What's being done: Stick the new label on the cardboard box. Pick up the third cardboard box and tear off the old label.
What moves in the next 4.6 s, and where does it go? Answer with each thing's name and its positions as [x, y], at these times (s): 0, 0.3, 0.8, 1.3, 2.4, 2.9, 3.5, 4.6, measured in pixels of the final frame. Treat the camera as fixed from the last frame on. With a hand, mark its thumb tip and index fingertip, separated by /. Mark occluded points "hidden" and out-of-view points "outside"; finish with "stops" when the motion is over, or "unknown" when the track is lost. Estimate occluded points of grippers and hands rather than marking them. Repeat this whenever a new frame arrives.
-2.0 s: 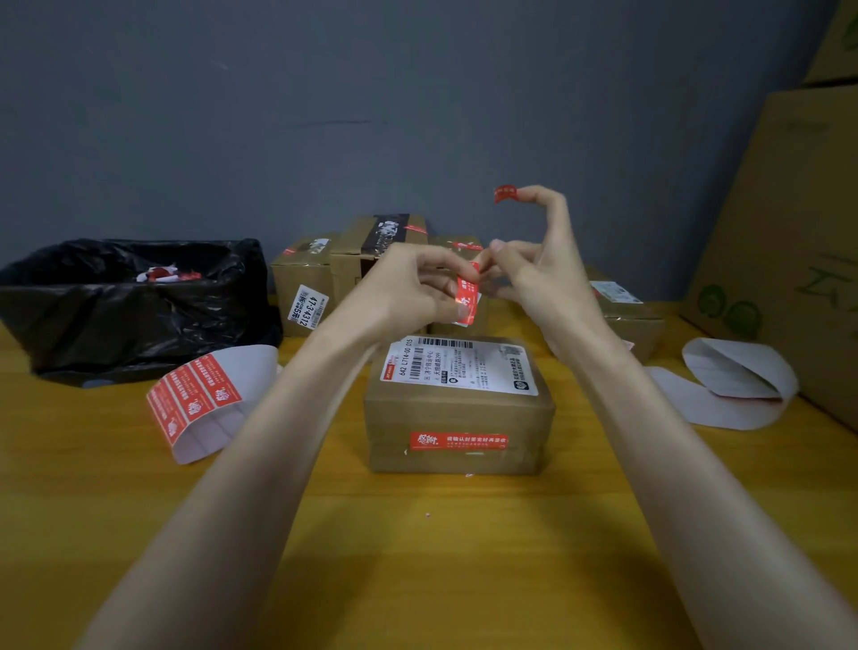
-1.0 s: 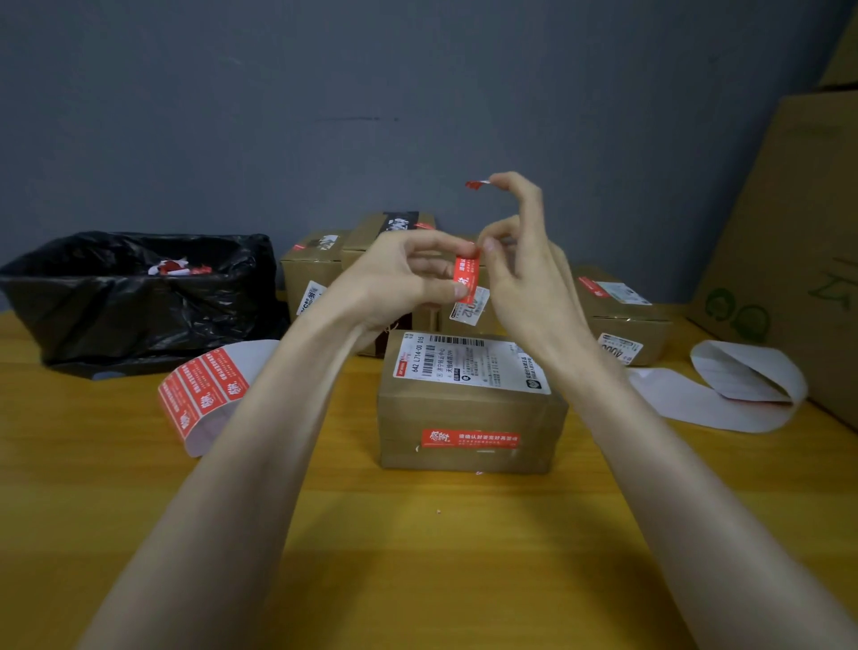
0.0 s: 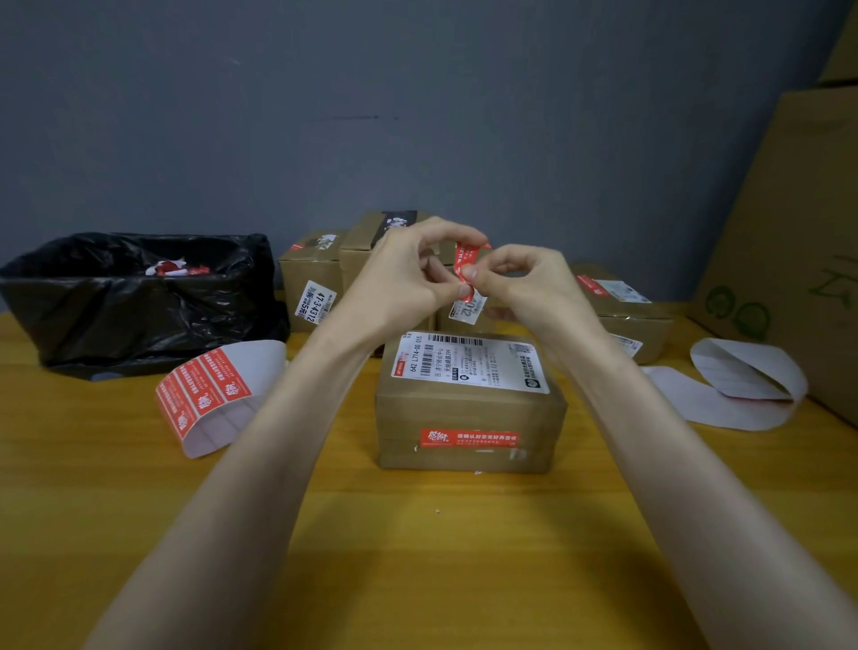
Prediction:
torn red label scrap: [465, 267] [464, 273] [468, 265] [451, 277] [177, 229] [176, 266] hidden hidden
left hand: [472, 290]/[490, 243] [469, 295]/[491, 249] [479, 281]/[482, 236] [453, 271]/[449, 261] [177, 210]/[166, 217] [154, 246]/[166, 258] [175, 243]/[183, 265] [476, 413]/[472, 318]
right hand: [455, 264]/[463, 276] [452, 271]/[460, 280] [460, 274]/[451, 270] [447, 274]/[469, 254] [216, 246]/[242, 231] [198, 249]/[191, 239] [224, 238]/[207, 226] [495, 249]/[490, 274]

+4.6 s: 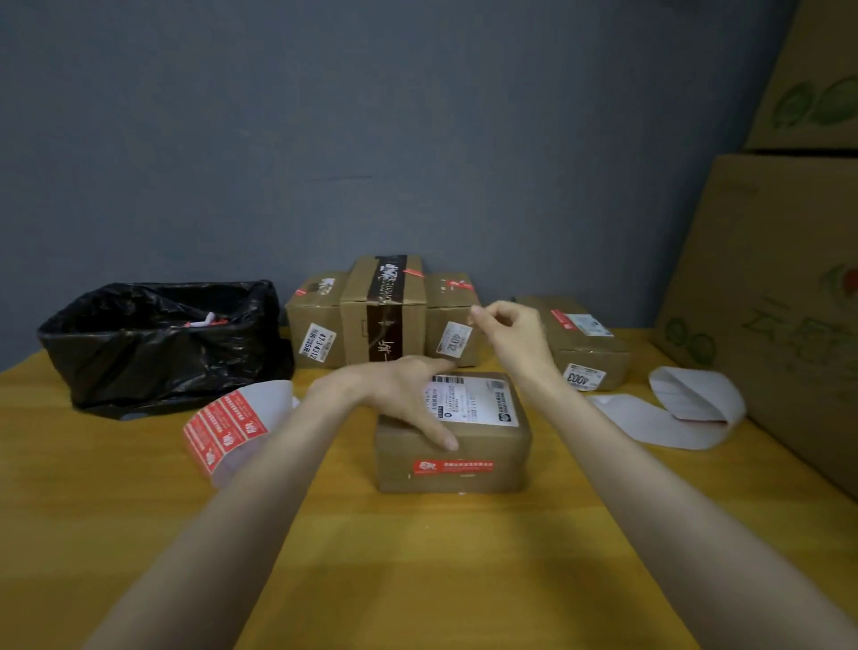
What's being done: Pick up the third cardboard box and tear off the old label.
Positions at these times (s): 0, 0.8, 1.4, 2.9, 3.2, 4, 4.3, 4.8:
cardboard box with large white shipping label: [453, 434] [448, 406] [458, 422] stops
long white backing sheet with red labels: [677, 411] [680, 408] [569, 338] [480, 329] [469, 353] [464, 357] [471, 346] [498, 366]
new red label strip: hidden hidden hidden [484, 319] [486, 321] [481, 337] [541, 285] [526, 277]
left hand: [457, 444]/[455, 359] [432, 376]/[425, 355] [521, 386]/[517, 312] [466, 335]/[469, 324] [469, 326]/[463, 318] [470, 319]/[471, 318] [461, 324]/[457, 321] [545, 399]/[544, 417]
right hand: [471, 304]/[467, 325] [581, 418]/[587, 397] [541, 274]/[553, 283] [490, 288]/[505, 281] [497, 290]/[509, 278] [494, 296]/[487, 305] [568, 263]/[559, 270] [570, 258]/[564, 264]

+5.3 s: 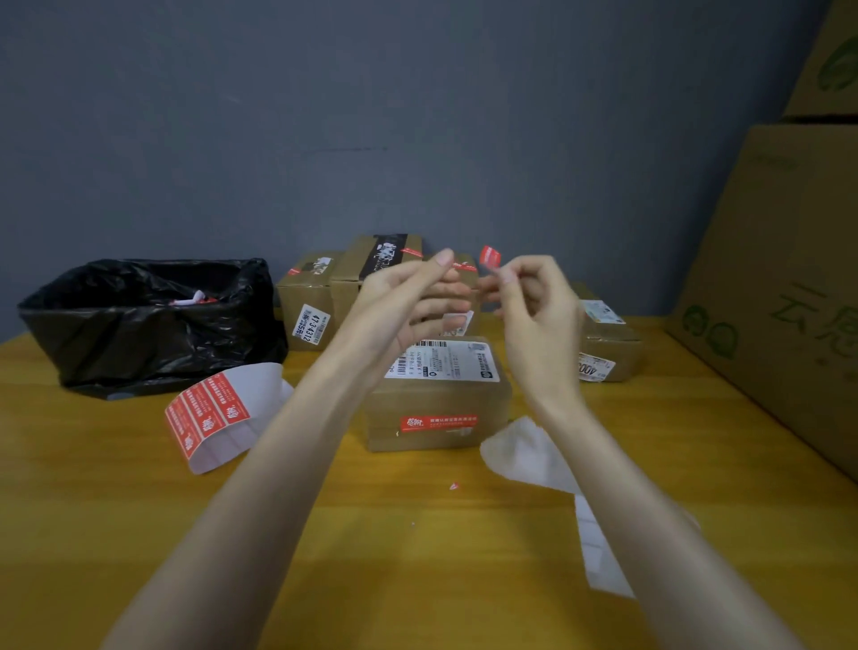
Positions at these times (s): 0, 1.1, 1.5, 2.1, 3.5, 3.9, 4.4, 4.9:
cardboard box with large white shipping label: [437, 395] [437, 395] [437, 395] [437, 395] [438, 374] stops
new red label strip: [489, 259] [445, 300] [437, 294] [491, 285] [495, 268] [486, 275] [447, 295] [445, 294]
left hand: [449, 258]/[462, 279] [405, 316]/[419, 302] [385, 295]/[389, 282] [376, 326]/[366, 345] [398, 349]/[412, 324] [408, 326]/[406, 305] [417, 308]/[417, 307] [426, 305]/[424, 304]
right hand: [505, 266]/[499, 274] [469, 287]/[473, 290] [464, 288]/[465, 289] [494, 315]/[506, 285] [494, 292]/[513, 259] [502, 272]/[505, 265] [477, 281]/[471, 285] [459, 284]/[467, 273]

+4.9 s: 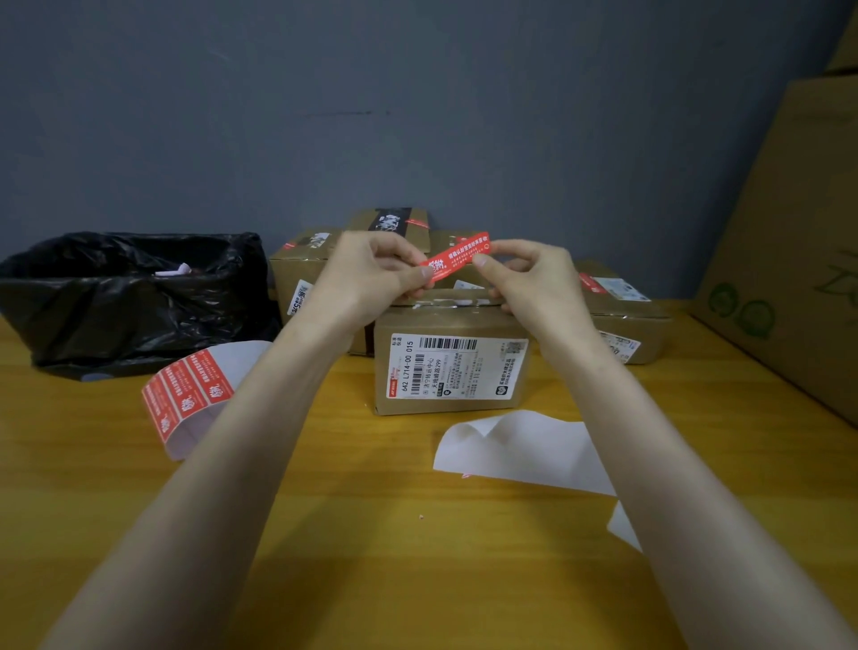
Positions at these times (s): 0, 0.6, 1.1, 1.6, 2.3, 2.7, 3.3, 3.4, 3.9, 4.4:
new red label strip: [456, 257] [446, 259] [458, 265] [452, 273] [458, 273] [453, 290] [451, 299] stops
left hand: [434, 269]/[432, 267] [420, 252]/[423, 255] [427, 254]/[429, 256] [424, 261]/[416, 250] [424, 258]/[423, 273] [411, 271]/[406, 301] [415, 279]/[404, 306] [416, 280]/[405, 307] stops
right hand: [472, 245]/[480, 235] [475, 246]/[480, 248] [478, 253]/[491, 245] [481, 254]/[482, 260] [486, 254]/[491, 247] [483, 267]/[496, 250] [473, 279]/[494, 260] stops

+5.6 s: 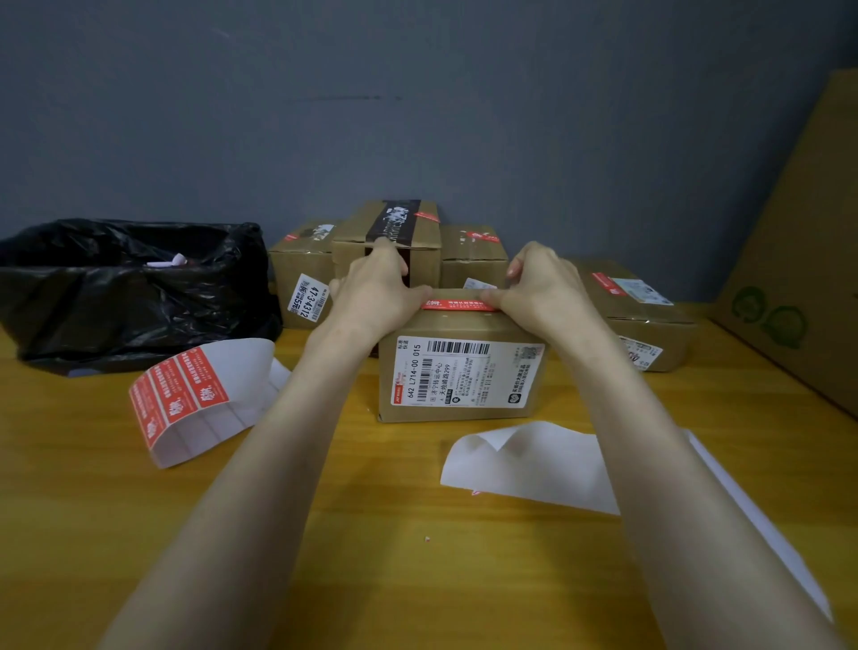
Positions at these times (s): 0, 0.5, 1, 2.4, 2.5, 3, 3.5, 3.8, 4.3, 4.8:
cardboard box with large white shipping label: [461, 358] [461, 358] [461, 358] [465, 358] [466, 360] [465, 359] [491, 295] [523, 281] [574, 262] [594, 240]
new red label strip: [459, 306] [459, 307] [458, 306] [462, 305] [464, 306] [462, 305] [468, 228] [515, 231] [583, 219] [604, 201]
left hand: [434, 279]/[407, 263] [455, 295]/[415, 278] [426, 298]/[412, 277] [419, 362]/[444, 272] [416, 367]/[452, 284] [416, 364]/[430, 277] [464, 272]/[428, 231] [544, 292]/[459, 208] [616, 318]/[509, 207] [600, 308]/[552, 225]
right hand: [476, 280]/[504, 266] [465, 298]/[502, 274] [491, 296]/[509, 273] [500, 297]/[474, 292] [503, 298]/[478, 296] [509, 302]/[487, 292] [586, 248]/[577, 259] [565, 218]/[567, 274] [576, 210]/[620, 228] [555, 237]/[628, 215]

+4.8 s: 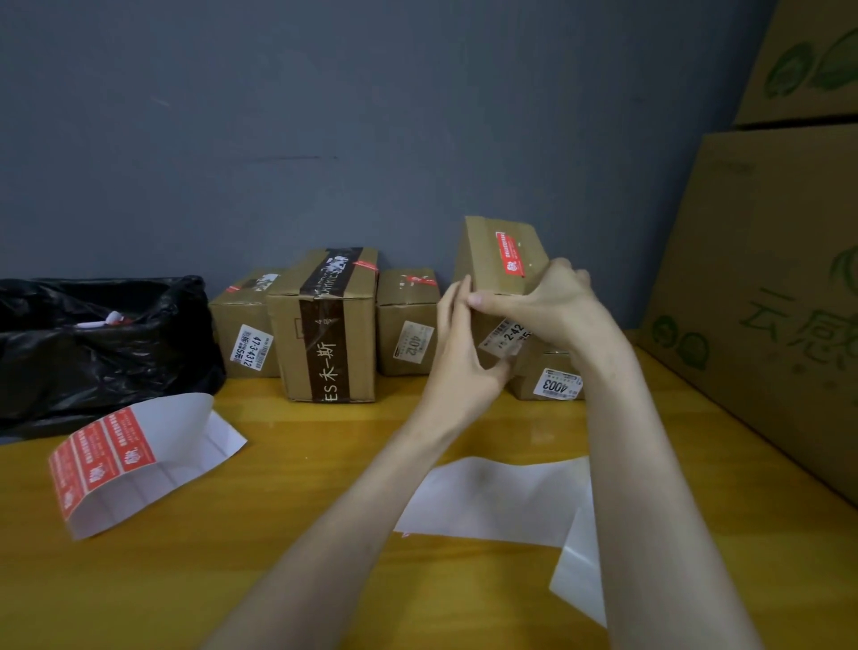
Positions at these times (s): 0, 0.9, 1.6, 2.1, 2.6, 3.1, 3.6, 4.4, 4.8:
cardboard box with large white shipping label: [501, 288] [479, 324] [486, 336] [483, 327] [482, 321] [484, 311] stops
new red label strip: [509, 253] [478, 298] [480, 300] [475, 293] [475, 287] stops
left hand: [515, 347]/[469, 275] [489, 368]/[457, 306] [469, 349]/[474, 326] [465, 353]/[464, 328] [454, 352]/[464, 345] [436, 314]/[440, 297] [423, 329]/[409, 292] [432, 321]/[412, 294] [429, 327]/[394, 289]
right hand: [466, 287]/[537, 262] [466, 323]/[496, 302] [550, 344]/[559, 335] [532, 339]/[545, 343] [518, 337]/[541, 341] [514, 318]/[515, 299] [428, 323]/[438, 292] [439, 320]/[452, 300] [435, 328]/[451, 312]

